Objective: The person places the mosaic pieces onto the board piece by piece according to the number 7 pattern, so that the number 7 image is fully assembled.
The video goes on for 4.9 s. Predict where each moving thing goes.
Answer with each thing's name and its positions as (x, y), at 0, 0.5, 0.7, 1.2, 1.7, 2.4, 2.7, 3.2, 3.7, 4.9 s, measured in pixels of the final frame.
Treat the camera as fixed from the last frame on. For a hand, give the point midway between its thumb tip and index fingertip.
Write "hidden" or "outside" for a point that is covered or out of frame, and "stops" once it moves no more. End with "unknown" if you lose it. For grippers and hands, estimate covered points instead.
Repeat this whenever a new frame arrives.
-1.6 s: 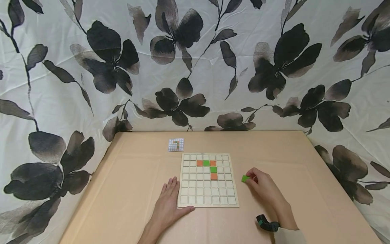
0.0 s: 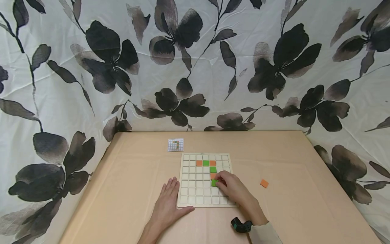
right hand: (214, 184) (214, 186) (214, 186) (214, 186) (216, 185) (223, 183) (230, 180) (239, 179) (247, 179) (260, 183)

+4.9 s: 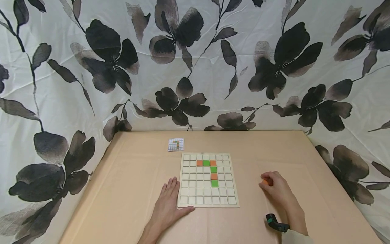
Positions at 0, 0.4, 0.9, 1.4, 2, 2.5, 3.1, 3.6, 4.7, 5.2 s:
orange square mosaic tile: (266, 182) (266, 183) (265, 183) (261, 181) (252, 179) (243, 179) (235, 182) (226, 185) (217, 187) (217, 189)
right hand: (261, 183) (263, 184) (263, 185) (259, 183) (250, 180) (244, 180) (233, 183) (225, 187) (217, 189) (215, 191)

